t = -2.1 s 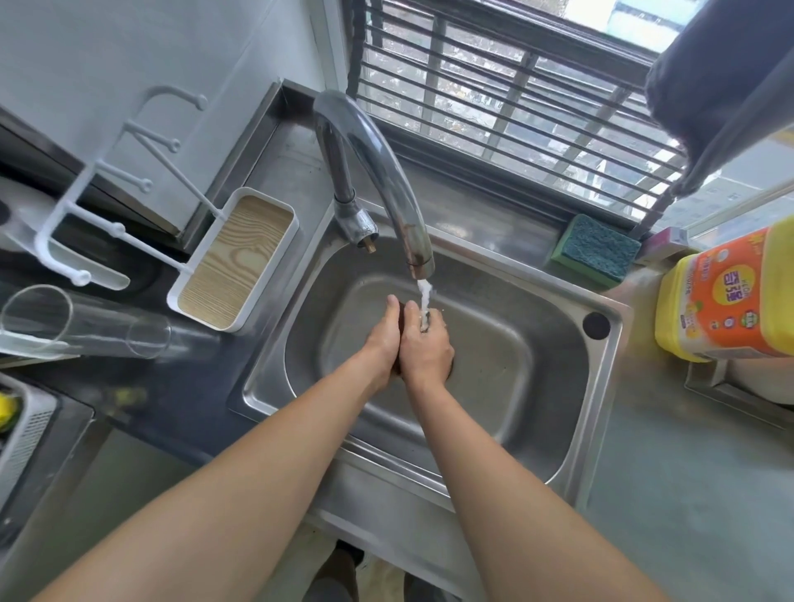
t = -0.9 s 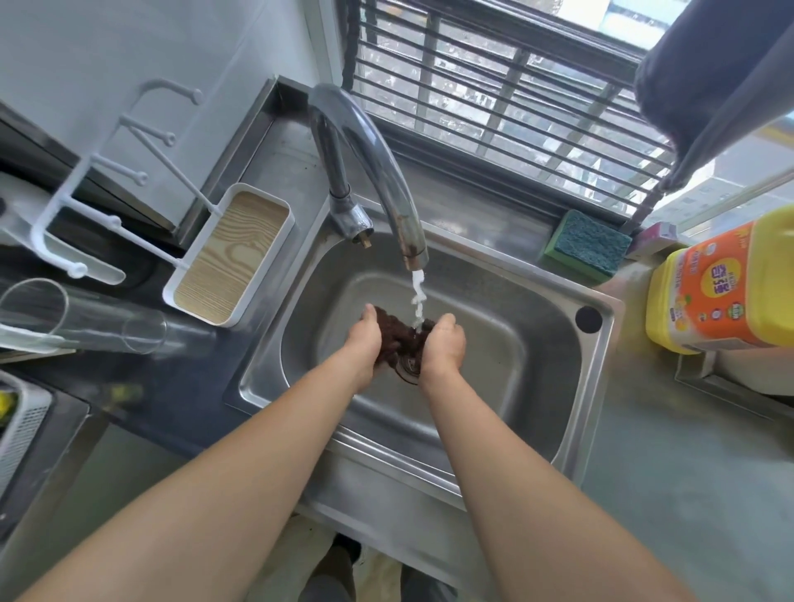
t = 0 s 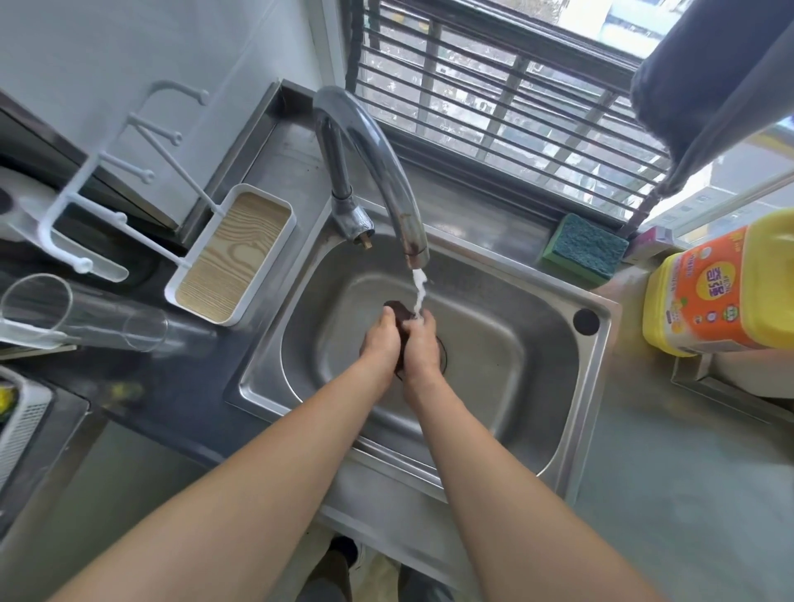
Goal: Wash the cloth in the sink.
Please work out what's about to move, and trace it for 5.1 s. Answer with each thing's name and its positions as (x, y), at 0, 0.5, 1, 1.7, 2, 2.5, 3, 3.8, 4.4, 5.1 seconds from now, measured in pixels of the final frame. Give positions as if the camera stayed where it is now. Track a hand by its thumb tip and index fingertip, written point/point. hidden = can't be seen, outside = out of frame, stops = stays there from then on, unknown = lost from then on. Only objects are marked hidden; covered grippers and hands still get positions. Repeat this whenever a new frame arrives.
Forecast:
dark brown cloth: (401, 328) (408, 344) (413, 332) (406, 334) (410, 335) (401, 343) (404, 324) (411, 343) (405, 330) (402, 338)
left hand: (386, 306)/(404, 326) (404, 308)/(418, 332) (418, 300)/(433, 322) (404, 309)/(426, 323) (388, 314)/(397, 321) (388, 310)/(395, 321) (394, 333)/(401, 306) (414, 310)/(417, 338) (381, 309)/(394, 315) (379, 309)/(390, 320)
right hand: (403, 320)/(409, 315) (448, 298)/(421, 324) (427, 293)/(419, 313) (420, 292)/(412, 303) (446, 312)/(447, 328) (408, 337)/(392, 328) (416, 320)/(399, 332) (408, 301)/(409, 325) (428, 316)/(420, 309) (426, 314)/(413, 305)

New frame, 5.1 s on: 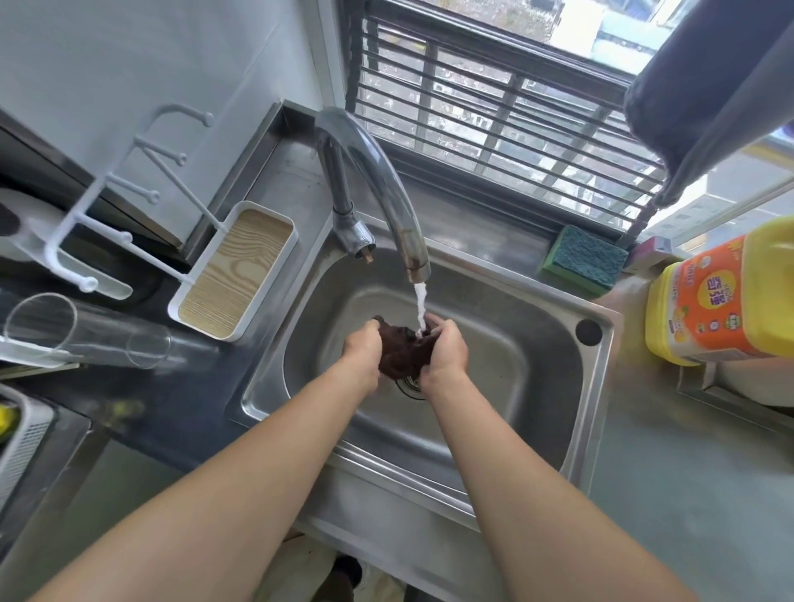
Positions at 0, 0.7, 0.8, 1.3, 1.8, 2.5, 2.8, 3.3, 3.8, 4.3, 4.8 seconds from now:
dark brown cloth: (404, 351) (415, 356) (413, 359) (421, 338) (403, 346) (402, 346) (404, 361) (405, 339) (402, 349) (405, 359) (423, 340)
left hand: (381, 323)/(392, 333) (393, 328)/(408, 344) (398, 327)/(420, 352) (409, 319)/(422, 336) (401, 328)/(420, 338) (388, 314)/(419, 336) (409, 330)/(411, 344) (393, 324)/(419, 336) (388, 332)/(401, 337) (404, 327)/(411, 344) (417, 316)/(437, 335)
right hand: (428, 326)/(415, 318) (451, 330)/(436, 326) (435, 324)/(425, 315) (422, 308)/(416, 332) (402, 330)/(395, 329) (398, 322)/(388, 333) (432, 307)/(417, 329) (394, 327)/(396, 338) (425, 331)/(412, 311) (433, 313)/(418, 332) (425, 317)/(424, 333)

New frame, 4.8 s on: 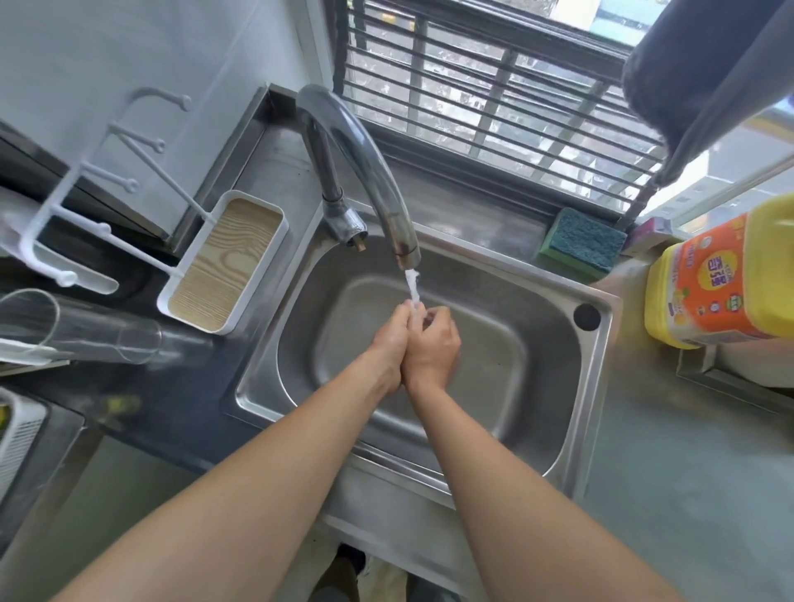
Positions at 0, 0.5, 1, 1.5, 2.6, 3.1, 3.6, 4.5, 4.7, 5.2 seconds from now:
dark brown cloth: (418, 329) (399, 335) (412, 346) (410, 331) (411, 347) (412, 354) (402, 341) (414, 350) (410, 354) (425, 361)
left hand: (412, 305)/(433, 324) (392, 319)/(412, 326) (401, 326)/(411, 330) (406, 312)/(426, 325) (398, 323)/(407, 331) (419, 319)/(426, 329) (396, 318)/(421, 329) (409, 300)/(436, 321) (419, 309)/(430, 320) (418, 337)/(421, 345)
right hand: (420, 305)/(420, 322) (402, 323)/(392, 329) (456, 304)/(432, 316) (408, 302)/(411, 319) (451, 309)/(425, 321) (442, 292)/(427, 316) (414, 309)/(409, 319) (424, 301)/(422, 324) (425, 299)/(415, 324) (474, 324)/(440, 334)

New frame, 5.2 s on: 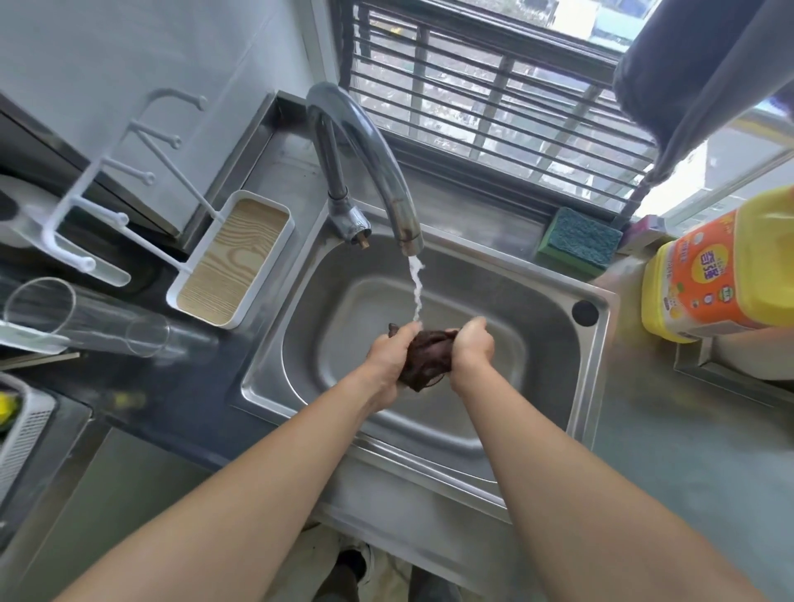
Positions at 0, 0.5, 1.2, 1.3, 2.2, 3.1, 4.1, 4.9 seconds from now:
dark brown cloth: (427, 356) (410, 350) (399, 329) (413, 329) (413, 324) (400, 315) (404, 298) (392, 339)
left hand: (420, 332)/(423, 340) (405, 316)/(430, 332) (374, 301)/(411, 317) (377, 309)/(383, 311) (385, 295)/(387, 285) (364, 236)/(356, 236) (383, 277)/(383, 254) (369, 353)/(403, 294)
right hand: (475, 320)/(441, 331) (414, 312)/(424, 327) (388, 307)/(407, 312) (418, 303)/(417, 312) (418, 289)/(408, 307) (408, 275)/(391, 298) (411, 259)/(390, 274) (396, 302)/(386, 299)

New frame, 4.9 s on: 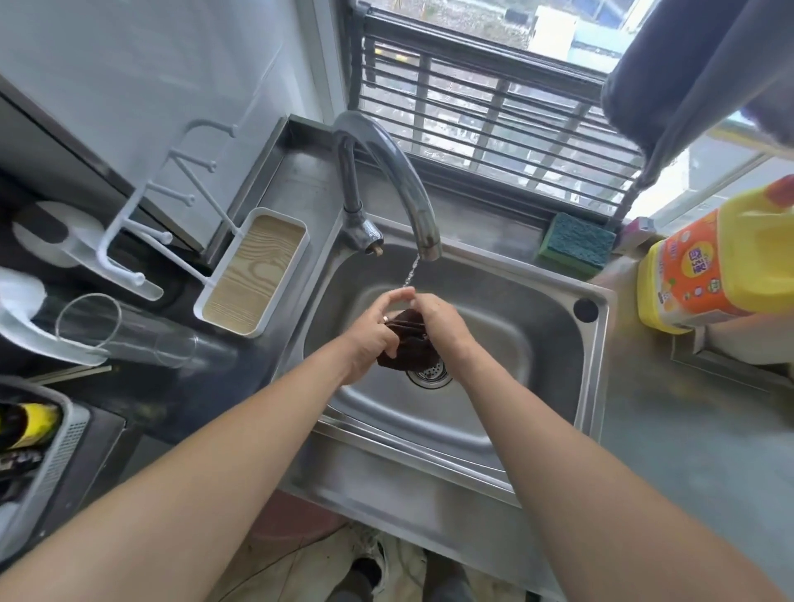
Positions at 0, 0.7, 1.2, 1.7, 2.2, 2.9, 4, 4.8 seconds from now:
dark brown cloth: (408, 341) (419, 320) (412, 316) (405, 328) (423, 354) (421, 345) (413, 352) (419, 347)
left hand: (388, 355)/(416, 298) (407, 323)/(408, 322) (419, 333)/(410, 309) (400, 355)/(397, 352) (420, 337)/(420, 335) (417, 368)/(410, 370) (390, 333)/(398, 336) (408, 366)/(403, 361)
right hand: (411, 306)/(400, 304) (451, 307)/(441, 310) (424, 309)/(417, 306) (424, 336)/(414, 317) (405, 348)/(386, 369) (429, 351)/(439, 345) (392, 385)/(418, 381) (436, 348)/(440, 343)

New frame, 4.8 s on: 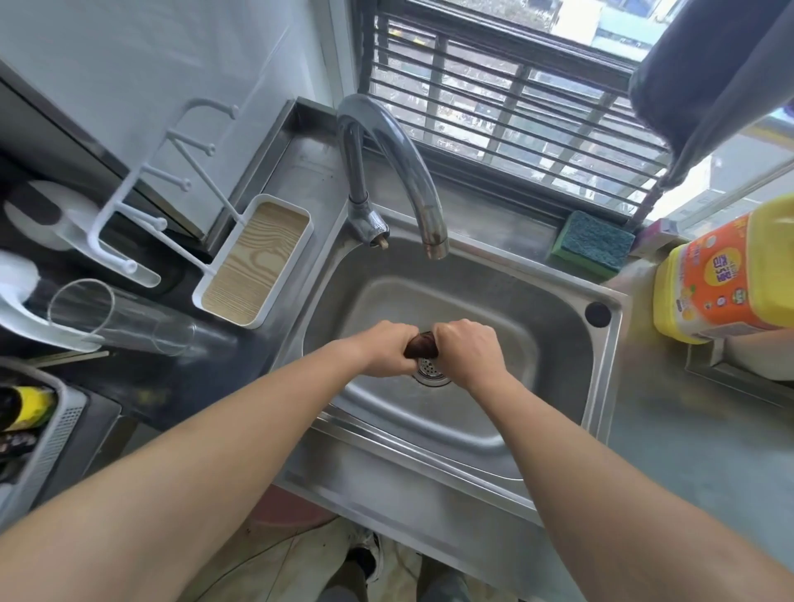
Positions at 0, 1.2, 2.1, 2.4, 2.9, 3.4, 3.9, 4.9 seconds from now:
dark brown cloth: (422, 345) (418, 343) (422, 334) (452, 322) (456, 295) (454, 318) (456, 312) (430, 326)
left hand: (410, 364)/(404, 359) (411, 354)/(396, 362) (424, 311)/(407, 307) (401, 338)/(378, 319) (450, 288)/(443, 277) (434, 276)/(400, 266) (397, 266)/(410, 275) (377, 320)/(371, 300)
right hand: (439, 347)/(443, 341) (439, 340)/(442, 338) (411, 352)/(413, 345) (476, 302)/(459, 308) (506, 294)/(483, 279) (482, 286)/(462, 285) (502, 292)/(500, 277) (501, 334)/(501, 334)

